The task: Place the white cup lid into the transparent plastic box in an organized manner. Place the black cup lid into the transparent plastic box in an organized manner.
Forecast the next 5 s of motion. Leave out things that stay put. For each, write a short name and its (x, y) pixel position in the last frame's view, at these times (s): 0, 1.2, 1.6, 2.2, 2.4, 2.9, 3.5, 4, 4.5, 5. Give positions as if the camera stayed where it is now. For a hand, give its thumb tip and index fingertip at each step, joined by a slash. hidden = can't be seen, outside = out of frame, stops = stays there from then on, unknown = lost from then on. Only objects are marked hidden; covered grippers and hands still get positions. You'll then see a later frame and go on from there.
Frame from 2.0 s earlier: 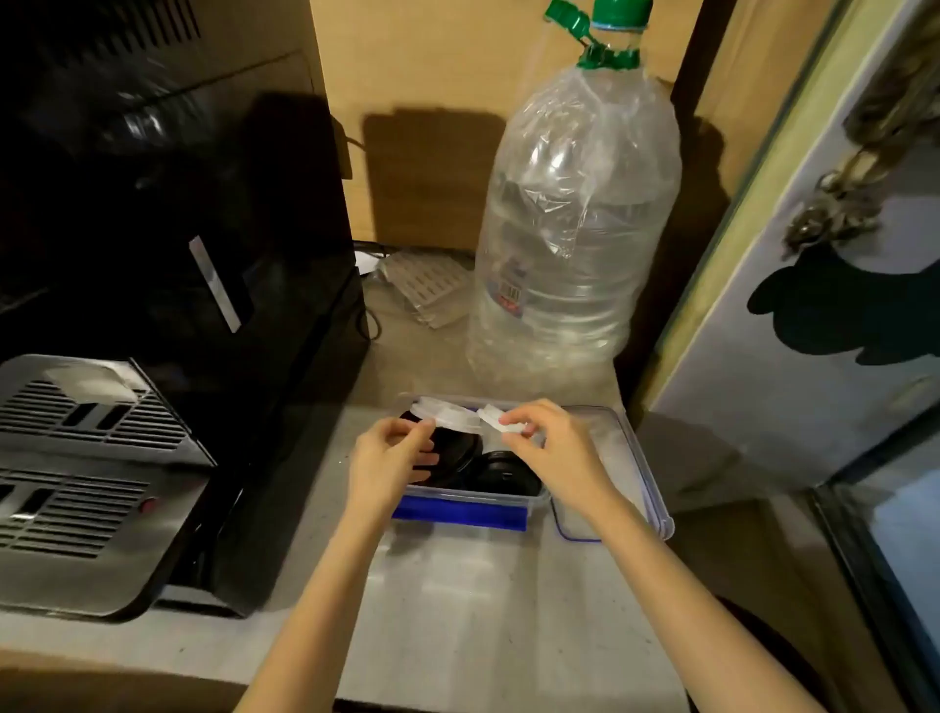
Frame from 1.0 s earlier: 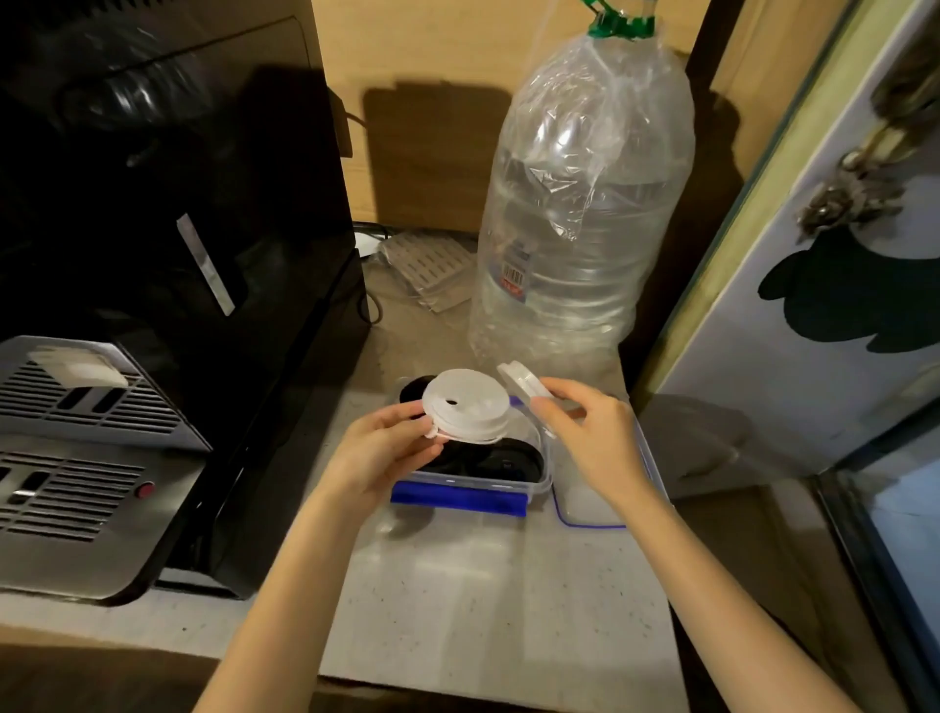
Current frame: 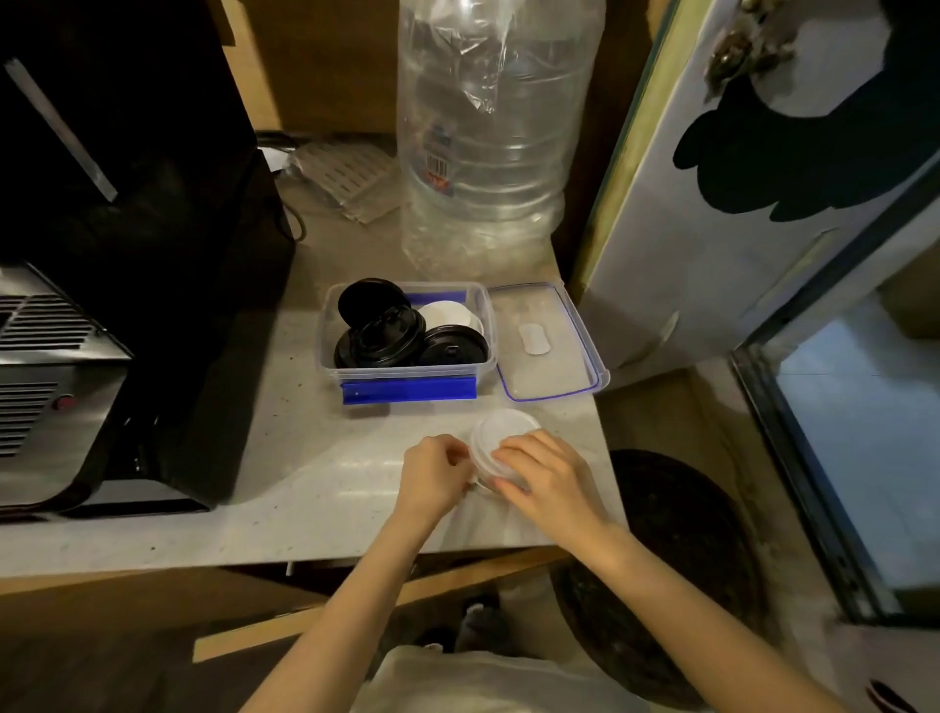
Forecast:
black cup lid: (451, 347) (451, 347) (451, 347) (451, 347) (451, 347) (444, 344) (446, 286) (415, 429) (401, 445) (400, 446)
black cup lid: (388, 337) (388, 337) (388, 337) (388, 337) (388, 337) (391, 326) (400, 351) (396, 445) (400, 465) (402, 465)
left hand: (472, 456)/(472, 450) (515, 464)/(462, 394) (512, 469)/(471, 399) (487, 456)/(467, 404) (448, 385)/(443, 364) (416, 339)/(373, 297) (431, 380)/(393, 312) (438, 462)/(374, 392) (427, 480)/(375, 399) (425, 468)/(389, 402)
right hand: (495, 489)/(494, 458) (486, 457)/(522, 399) (472, 460)/(518, 402) (506, 403)/(522, 387) (497, 341)/(495, 336) (441, 349)/(432, 316) (468, 272)/(468, 249) (428, 397)/(423, 389) (403, 403)/(402, 398) (414, 401)/(411, 395)

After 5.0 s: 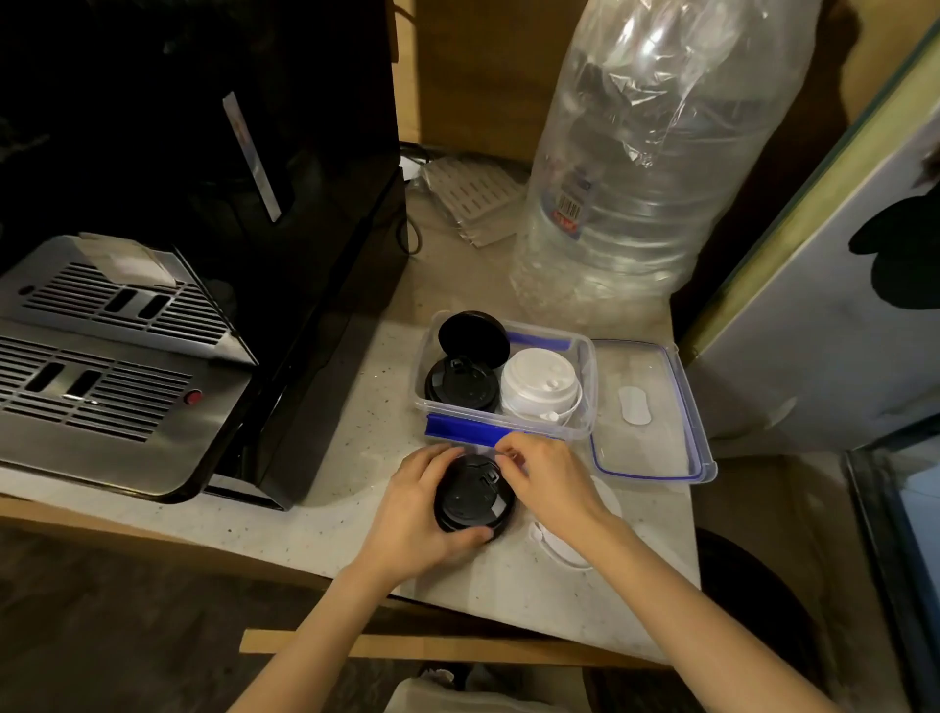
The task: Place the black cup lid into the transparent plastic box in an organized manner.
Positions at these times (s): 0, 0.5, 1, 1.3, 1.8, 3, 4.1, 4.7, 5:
black cup lid: (473, 338) (475, 337) (473, 326) (457, 348) (477, 357) (478, 380) (453, 374) stops
left hand: (496, 530)/(471, 445) (447, 327)/(441, 303) (441, 312)/(443, 299) (422, 338)/(433, 317) (441, 350)/(450, 324) (479, 394)/(490, 348) (545, 419)/(524, 360) (541, 408)/(531, 354) (536, 408)/(529, 346)
right hand: (497, 451)/(494, 442) (513, 335)/(511, 313) (499, 328)/(491, 316) (483, 354)/(499, 306) (474, 375)/(478, 316) (499, 411)/(484, 351) (589, 366)/(573, 363) (562, 387)/(568, 378) (561, 379)/(563, 353)

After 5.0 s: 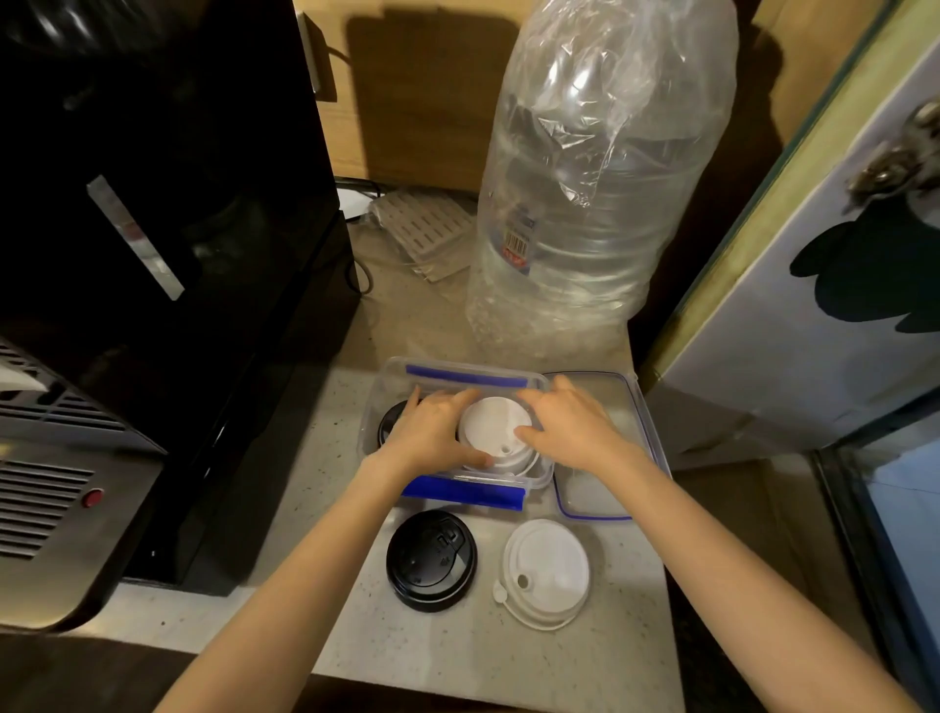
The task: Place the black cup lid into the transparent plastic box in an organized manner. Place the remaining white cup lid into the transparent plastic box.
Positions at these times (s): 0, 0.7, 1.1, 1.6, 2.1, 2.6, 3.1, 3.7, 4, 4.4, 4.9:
black cup lid: (432, 556) (432, 558) (430, 556) (420, 464) (422, 410) (420, 428) (419, 432) (421, 434) (410, 435) stops
left hand: (494, 457)/(484, 389) (438, 621)/(418, 511) (442, 617)/(419, 514) (427, 529)/(398, 418) (423, 451)/(408, 396) (414, 462)/(409, 412) (422, 458)/(419, 402) (427, 454)/(420, 392) (517, 517)/(513, 459) (541, 628)/(532, 517) (543, 621)/(536, 517)
right hand: (518, 423)/(520, 394) (447, 622)/(439, 514) (435, 612)/(432, 509) (434, 521)/(432, 412) (429, 451)/(428, 389) (430, 465)/(431, 406) (434, 462)/(425, 405) (460, 433)/(455, 385) (531, 471)/(528, 448) (549, 633)/(559, 534) (549, 623)/(564, 522)

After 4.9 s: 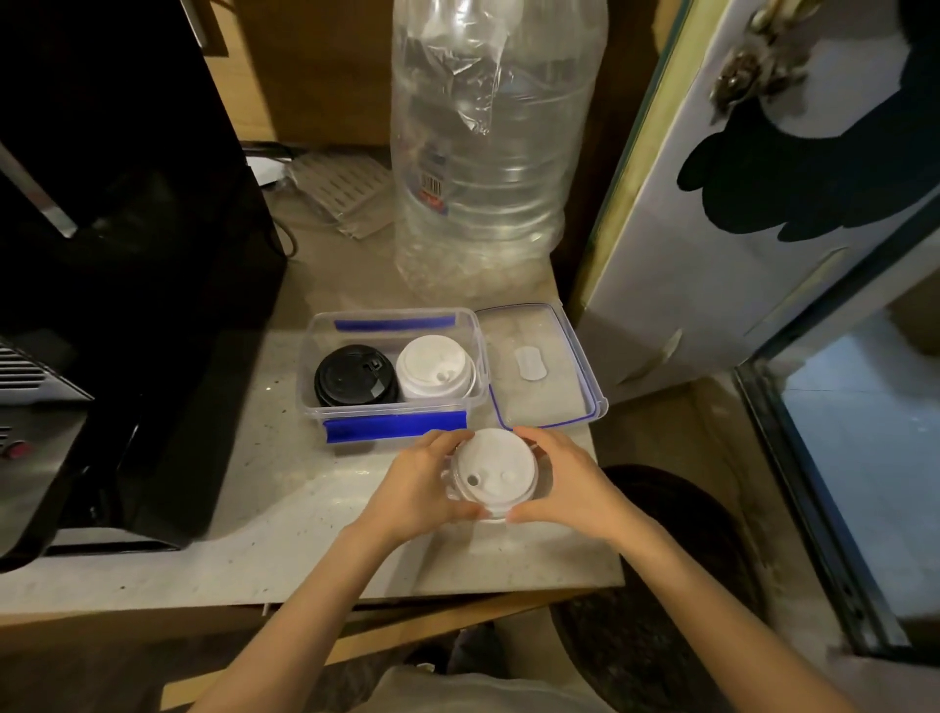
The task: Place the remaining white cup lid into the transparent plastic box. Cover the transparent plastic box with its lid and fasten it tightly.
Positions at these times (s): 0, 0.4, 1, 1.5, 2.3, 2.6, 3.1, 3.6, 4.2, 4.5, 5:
white cup lid: (495, 468) (466, 373) (431, 339) (431, 345) (444, 354) stops
transparent box lid with blue rim: (536, 365) (536, 365) (536, 365) (536, 365) (536, 365) (536, 365) (533, 361) (542, 334) (442, 310) (384, 341) (402, 355)
left hand: (491, 513)/(478, 429) (466, 424)/(448, 341) (437, 384)/(417, 322) (435, 387)/(418, 328) (310, 373)/(303, 330) (325, 361)/(321, 327) (554, 419)/(553, 396) (564, 398)/(571, 382) (339, 310)/(350, 298) (282, 324)/(304, 335) (312, 342)/(310, 343)
right hand: (497, 513)/(502, 428) (475, 421)/(481, 338) (446, 387)/(445, 323) (447, 390)/(447, 330) (474, 359)/(464, 314) (487, 350)/(495, 310) (586, 372)/(589, 359) (620, 333)/(605, 330) (532, 295)/(539, 278) (463, 334)/(476, 317) (478, 337)/(488, 326)

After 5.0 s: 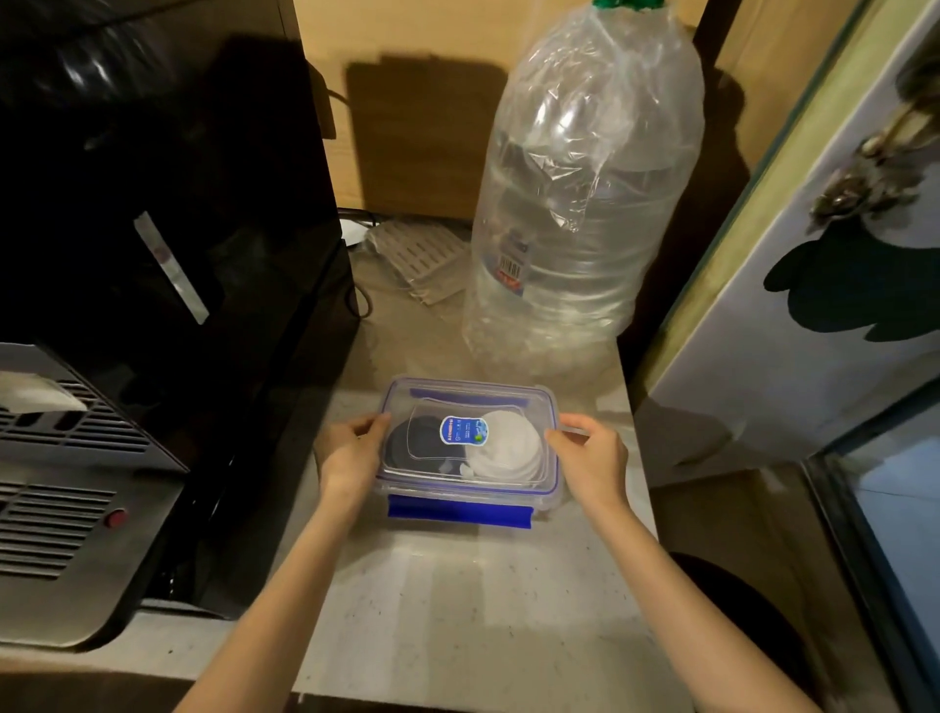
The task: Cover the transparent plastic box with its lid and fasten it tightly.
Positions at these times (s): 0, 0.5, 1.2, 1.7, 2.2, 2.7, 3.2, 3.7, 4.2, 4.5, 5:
white cup lid: (505, 442) (505, 442) (505, 442) (505, 442) (505, 442) (505, 442) (505, 442) (505, 442) (505, 442) (536, 469) (642, 316)
black cup lid: (423, 445) (423, 445) (423, 445) (423, 445) (423, 445) (423, 445) (423, 445) (423, 445) (423, 445) (454, 469) (522, 312)
transparent plastic box with blue latches: (464, 460) (464, 460) (490, 466) (490, 468) (491, 472) (488, 473) (491, 476) (491, 470) (489, 465) (488, 463) (561, 329)
transparent box lid with blue rim: (467, 435) (489, 450) (486, 453) (488, 452) (491, 449) (489, 451) (490, 454) (490, 452) (489, 449) (489, 447) (560, 298)
left hand: (383, 414)/(379, 413) (409, 428)/(392, 407) (459, 395)/(441, 395) (454, 394)/(450, 389) (487, 488)/(481, 471) (446, 558)/(467, 488) (458, 535)/(479, 473) (457, 513)/(479, 473) (426, 456)/(385, 419) (417, 459)/(394, 434) (487, 340)/(433, 260)
right hand: (547, 426)/(557, 414) (569, 443)/(578, 427) (523, 402)/(543, 392) (527, 402)/(530, 397) (527, 459)/(520, 445) (526, 558)/(522, 488) (525, 542)/(518, 480) (529, 520)/(516, 482) (576, 459)/(595, 430) (570, 464)/(566, 460) (685, 329)/(692, 303)

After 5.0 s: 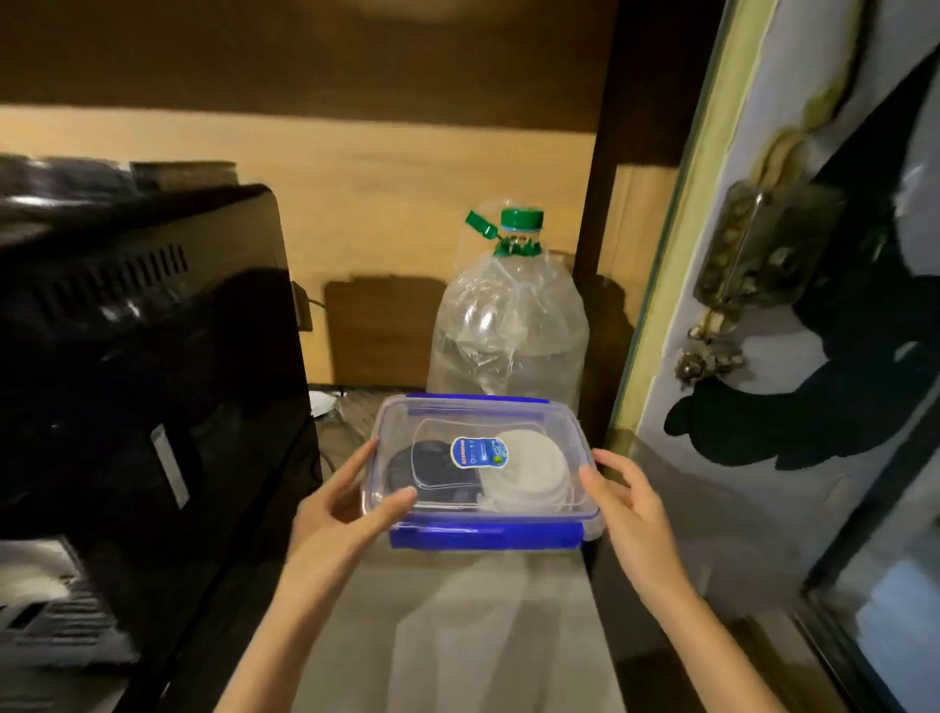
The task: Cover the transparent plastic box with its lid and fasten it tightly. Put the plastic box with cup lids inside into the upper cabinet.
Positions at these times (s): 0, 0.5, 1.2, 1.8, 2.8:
white cup lid: (524, 469) outside outside hidden hidden
black cup lid: (435, 473) outside outside outside outside
transparent plastic box with blue latches: (483, 479) outside outside outside outside
transparent box lid with blue rim: (480, 454) outside outside outside outside
left hand: (420, 495)/(380, 431) outside outside outside outside
right hand: (583, 471)/(587, 449) outside outside outside outside

